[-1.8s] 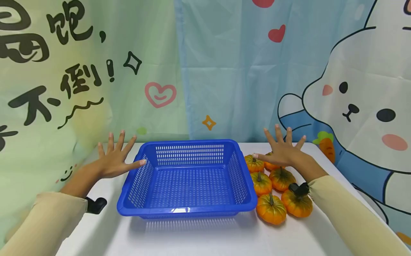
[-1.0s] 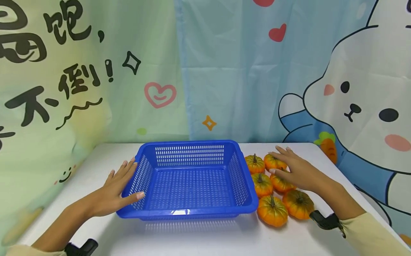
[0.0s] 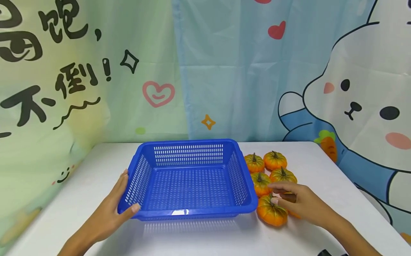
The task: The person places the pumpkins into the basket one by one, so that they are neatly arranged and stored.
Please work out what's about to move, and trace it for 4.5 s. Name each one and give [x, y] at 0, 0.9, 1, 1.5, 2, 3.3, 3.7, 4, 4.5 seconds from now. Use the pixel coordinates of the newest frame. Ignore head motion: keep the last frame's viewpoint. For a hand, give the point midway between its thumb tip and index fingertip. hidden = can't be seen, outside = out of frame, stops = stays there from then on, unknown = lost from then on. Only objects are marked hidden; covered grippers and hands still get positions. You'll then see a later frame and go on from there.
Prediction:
small orange pumpkin: [272, 211] [269, 215] [268, 215] [269, 214] [274, 200] [242, 170] [223, 161] [214, 162] [209, 167]
right hand: [275, 191] [264, 201] [263, 201] [265, 198] [273, 186] [245, 158] [227, 151] [218, 155] [212, 158]

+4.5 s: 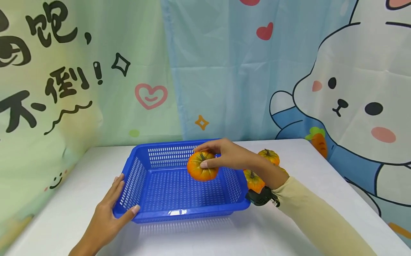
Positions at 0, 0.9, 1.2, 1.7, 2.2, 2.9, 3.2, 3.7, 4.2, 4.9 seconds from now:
small orange pumpkin: [202, 166] [175, 174] [167, 178] [163, 198] [159, 202] [151, 203] stops
right hand: [205, 158] [178, 167] [170, 172] [163, 192] [166, 197] [166, 190] [164, 194] [168, 186] [175, 174] [203, 162]

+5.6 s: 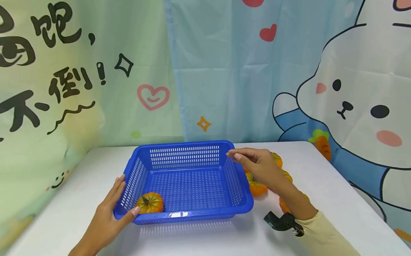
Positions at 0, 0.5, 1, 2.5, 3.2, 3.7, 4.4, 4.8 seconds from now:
small orange pumpkin: [257, 186] [257, 186] [257, 186] [255, 188] [257, 179] [259, 173] [257, 172] [252, 166]
right hand: [240, 154] [261, 162] [265, 166] [256, 176] [263, 168] [268, 162] [266, 159] [261, 154]

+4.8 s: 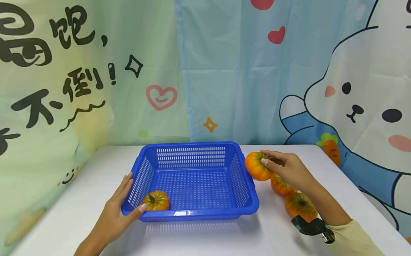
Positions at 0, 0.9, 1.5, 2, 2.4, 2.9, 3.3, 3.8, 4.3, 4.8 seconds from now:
small orange pumpkin: [259, 166] [238, 164] [223, 162] [209, 164] [200, 165] [190, 169] [186, 176] [184, 189] [182, 199] [182, 201]
right hand: [267, 156] [245, 153] [228, 153] [214, 154] [206, 155] [195, 160] [190, 169] [186, 182] [185, 193] [188, 196]

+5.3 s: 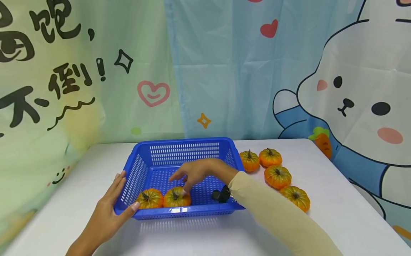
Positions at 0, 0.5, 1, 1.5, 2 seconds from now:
right hand: [184, 186] [192, 169] [208, 162] [223, 155] [238, 144]

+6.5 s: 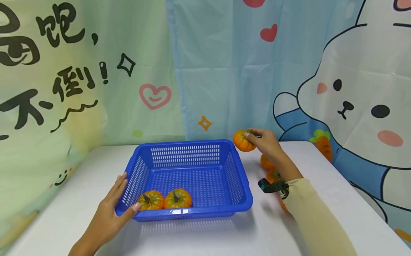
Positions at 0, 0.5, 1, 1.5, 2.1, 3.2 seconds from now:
small orange pumpkin: [244, 141] [238, 139] [227, 147] [219, 156] [215, 164] [205, 179]
right hand: [254, 132] [247, 130] [234, 139] [224, 147] [218, 156] [207, 172]

